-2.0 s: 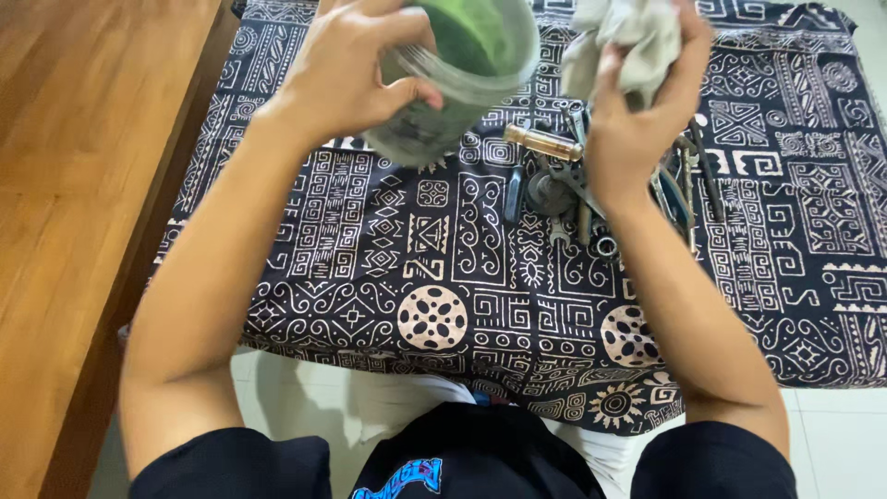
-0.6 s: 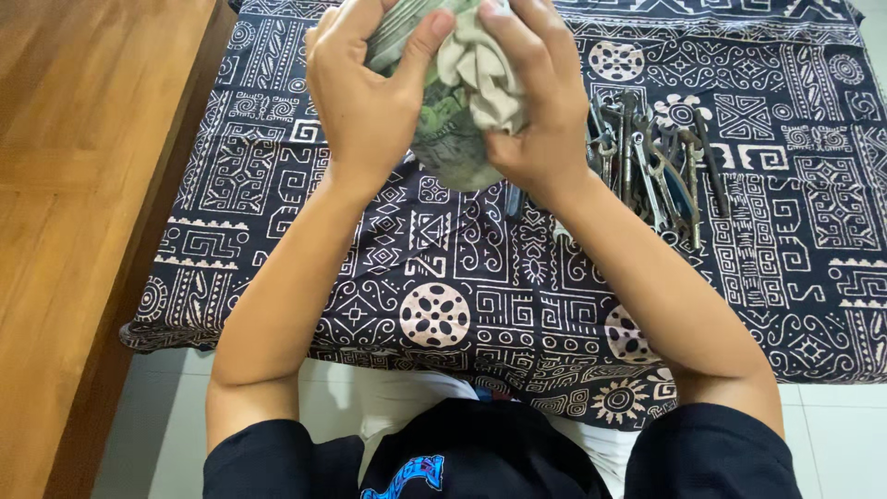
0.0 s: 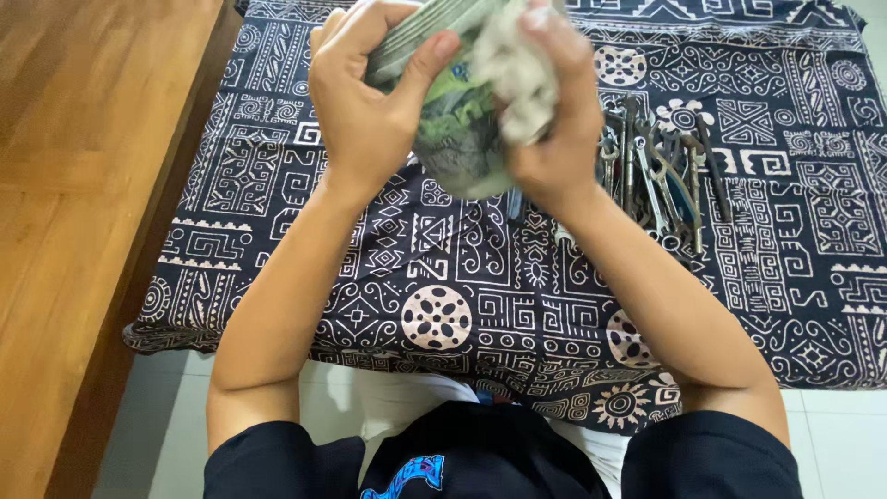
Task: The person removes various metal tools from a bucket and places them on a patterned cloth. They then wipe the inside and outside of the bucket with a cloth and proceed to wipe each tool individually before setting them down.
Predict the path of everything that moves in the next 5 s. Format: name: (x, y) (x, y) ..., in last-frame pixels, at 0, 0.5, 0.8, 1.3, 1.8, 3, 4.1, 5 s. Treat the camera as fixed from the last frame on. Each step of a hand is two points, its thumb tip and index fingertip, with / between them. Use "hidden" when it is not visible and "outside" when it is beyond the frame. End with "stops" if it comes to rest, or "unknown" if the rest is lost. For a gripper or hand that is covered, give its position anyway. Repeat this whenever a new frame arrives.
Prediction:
green plastic bucket: (457, 94) (450, 70) (440, 63) (458, 70) (462, 72) (454, 92) (454, 103) (455, 121)
off-white wiping rag: (516, 72) (490, 97) (511, 81) (499, 109) (479, 136) (483, 170) (523, 126) (561, 91)
left hand: (453, 38)/(421, 28) (441, 33)/(420, 25) (447, 27)/(417, 16) (491, 20)/(458, 10) (479, 30)/(456, 22) (453, 30)/(436, 21) (445, 84)/(460, 58) (446, 141)/(443, 110)
right hand: (504, 99)/(529, 37) (457, 155)/(456, 99) (470, 144)/(485, 81) (449, 166)/(439, 131) (443, 194)/(428, 162) (472, 222)/(455, 190) (506, 187)/(538, 123) (530, 125)/(582, 62)

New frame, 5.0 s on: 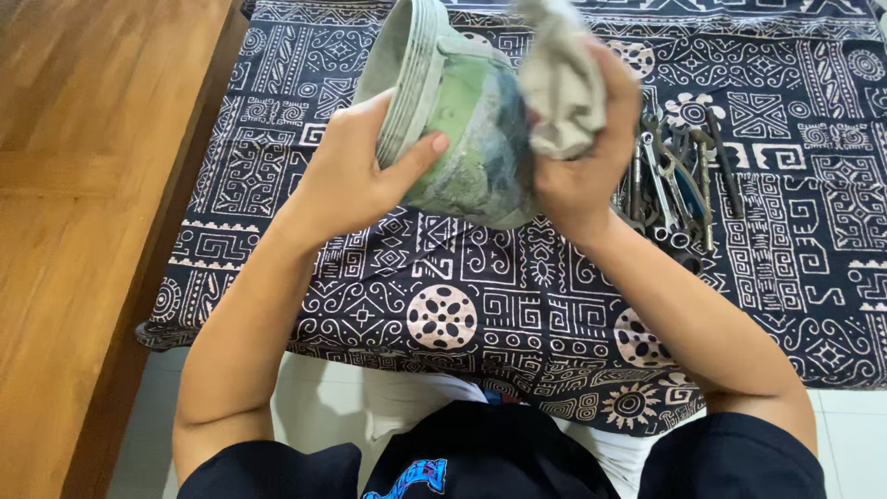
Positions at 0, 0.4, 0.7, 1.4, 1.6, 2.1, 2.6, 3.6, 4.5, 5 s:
green plastic bucket: (450, 118) (436, 121) (431, 118) (444, 121) (433, 135) (450, 119) (436, 127) (416, 113) (460, 142) (446, 88)
off-white wiping rag: (560, 83) (529, 76) (507, 94) (562, 65) (522, 86) (553, 56) (515, 88) (532, 119) (568, 58) (547, 112)
left hand: (441, 138)/(438, 107) (428, 191)/(436, 150) (420, 213)/(428, 174) (455, 203)/(461, 96) (456, 198)/(455, 125) (437, 185)/(442, 127) (428, 181)/(421, 142) (404, 186)/(394, 152) (401, 248)/(406, 201) (389, 153)/(368, 118)
right hand: (528, 120)/(581, 52) (525, 98)/(531, 66) (502, 124)/(513, 107) (527, 84)/(551, 46) (496, 112)/(536, 61) (519, 82)/(547, 22) (506, 124)/(548, 43) (537, 147)/(553, 77) (558, 89)/(534, 55) (547, 122)/(514, 107)

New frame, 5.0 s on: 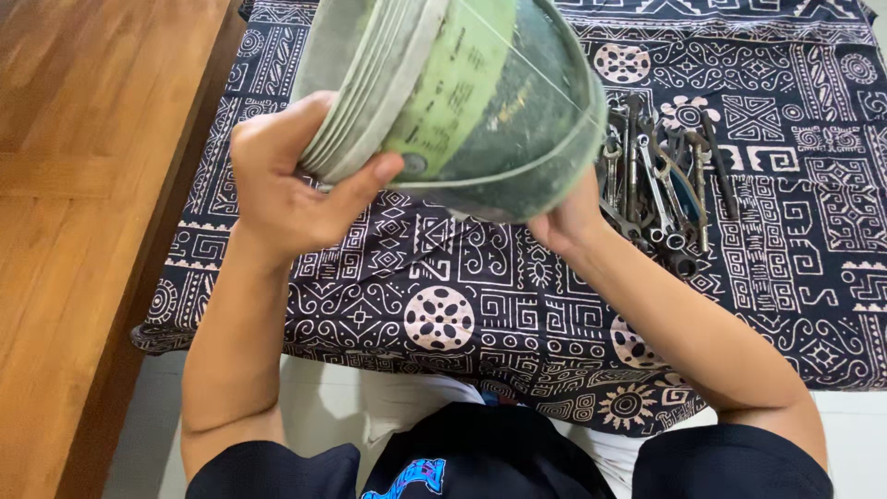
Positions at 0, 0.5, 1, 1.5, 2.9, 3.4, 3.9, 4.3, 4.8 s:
green plastic bucket: (450, 97) (431, 68) (421, 86) (387, 100) stops
off-white wiping rag: (548, 121) (530, 165) (548, 154) (602, 134) (652, 110) (602, 143) (568, 126) (572, 150) (549, 171)
black-handled screwdriver: hidden hidden hidden (530, 168) (514, 157) (501, 178) (531, 152) (538, 137) (509, 135)
left hand: (395, 160)/(374, 126) (371, 95)/(355, 79) (416, 111)/(396, 81) (438, 154)/(439, 126) (518, 188)/(494, 155) (509, 204)/(495, 182) (539, 197)/(516, 156) (528, 205)/(514, 160) (550, 208)/(508, 153)
right hand: (548, 130)/(516, 115) (553, 149)/(539, 117) (556, 148)/(549, 115) (633, 129)/(620, 101) (670, 115)/(682, 72) (619, 138)/(613, 113) (607, 146)/(565, 115) (627, 130)/(576, 110) (602, 153)/(576, 132)

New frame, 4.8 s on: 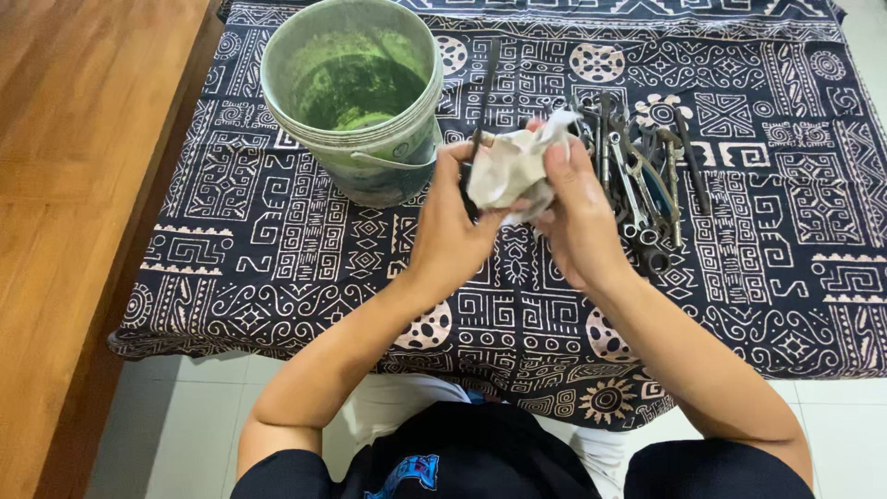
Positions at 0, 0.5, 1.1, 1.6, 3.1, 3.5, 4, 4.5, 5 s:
off-white wiping rag: (520, 166) (520, 187) (537, 181) (554, 192) (540, 199) (550, 210) (548, 171) (568, 165) (522, 156)
black-handled screwdriver: (480, 132) (444, 132) (451, 124) (440, 126) (458, 95) (499, 109) (499, 102) (484, 118) (501, 105)
left hand: (521, 204)/(478, 149) (503, 179)/(471, 149) (523, 193)/(472, 159) (514, 211)/(461, 156) (471, 146)/(461, 132) (518, 166)/(490, 145) (539, 181)/(518, 148) (521, 172)/(492, 148) (512, 154)/(495, 137)
right hand: (569, 147)/(546, 128) (565, 155)/(563, 161) (591, 135)/(572, 133) (617, 123)/(628, 109) (576, 203)/(589, 166) (581, 192)/(592, 158) (560, 170)/(590, 123) (573, 161)/(587, 145) (548, 183)/(552, 142)

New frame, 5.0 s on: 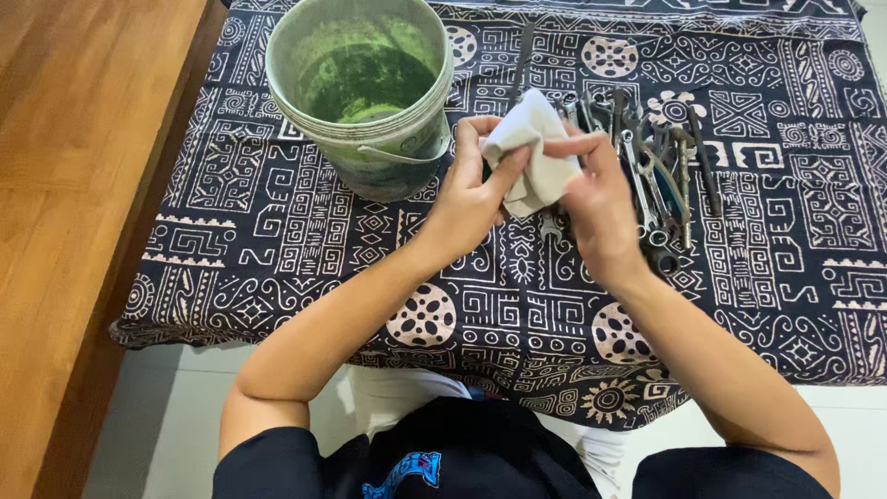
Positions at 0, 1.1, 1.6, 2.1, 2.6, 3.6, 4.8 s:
off-white wiping rag: (534, 152) (561, 127) (570, 117) (639, 65) (570, 132) (606, 126) (559, 168)
black-handled screwdriver: (513, 100) (553, 116) (562, 121) (559, 129) (570, 89) (587, 90) (526, 101)
left hand: (523, 151)/(506, 133) (529, 180)/(525, 137) (531, 188)/(528, 136) (521, 185)/(518, 146) (526, 141)/(545, 84) (549, 159)/(538, 131) (534, 69)/(555, 68)
right hand: (560, 181)/(565, 138) (542, 153)/(574, 119) (568, 114)/(556, 103) (641, 54)/(616, 49) (540, 137)/(535, 127) (581, 123)/(573, 111) (527, 184)/(523, 169)

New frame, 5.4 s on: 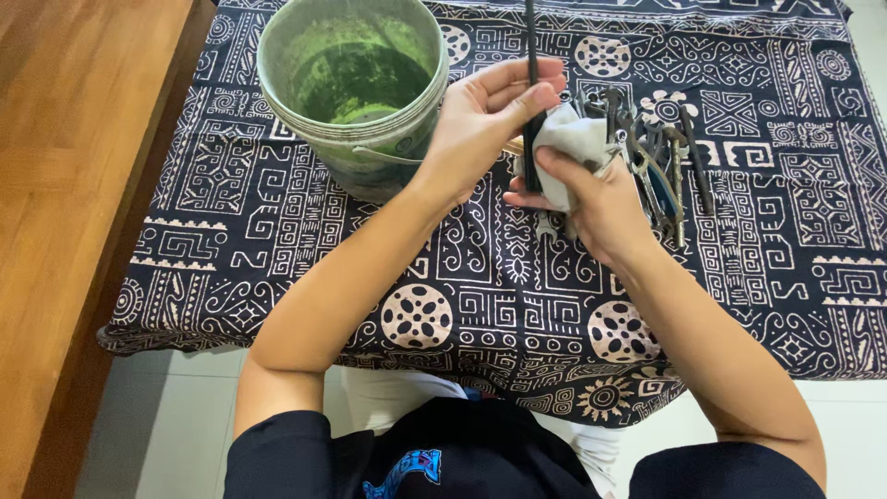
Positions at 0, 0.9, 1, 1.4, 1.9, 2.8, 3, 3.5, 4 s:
off-white wiping rag: (572, 150) (563, 173) (570, 162) (561, 160) (569, 173) (544, 186) (557, 173) (584, 157) (582, 153)
black-handled screwdriver: (532, 94) (534, 89) (541, 88) (539, 89) (554, 91) (553, 90) (559, 90) (513, 104) (585, 108)
left hand: (547, 90)/(557, 66) (555, 107)/(553, 87) (560, 114)/(558, 94) (559, 115)/(554, 90) (558, 109)/(564, 86) (560, 125)/(548, 86) (560, 128)/(561, 96) (517, 118)/(527, 88) (545, 192)/(560, 112)
right hand: (548, 153)/(535, 146) (533, 184)/(538, 157) (535, 177)/(544, 149) (523, 177)/(527, 153) (536, 181)/(536, 166) (513, 198)/(532, 166) (524, 177)/(537, 155) (551, 173)/(562, 146) (551, 161)/(555, 142)

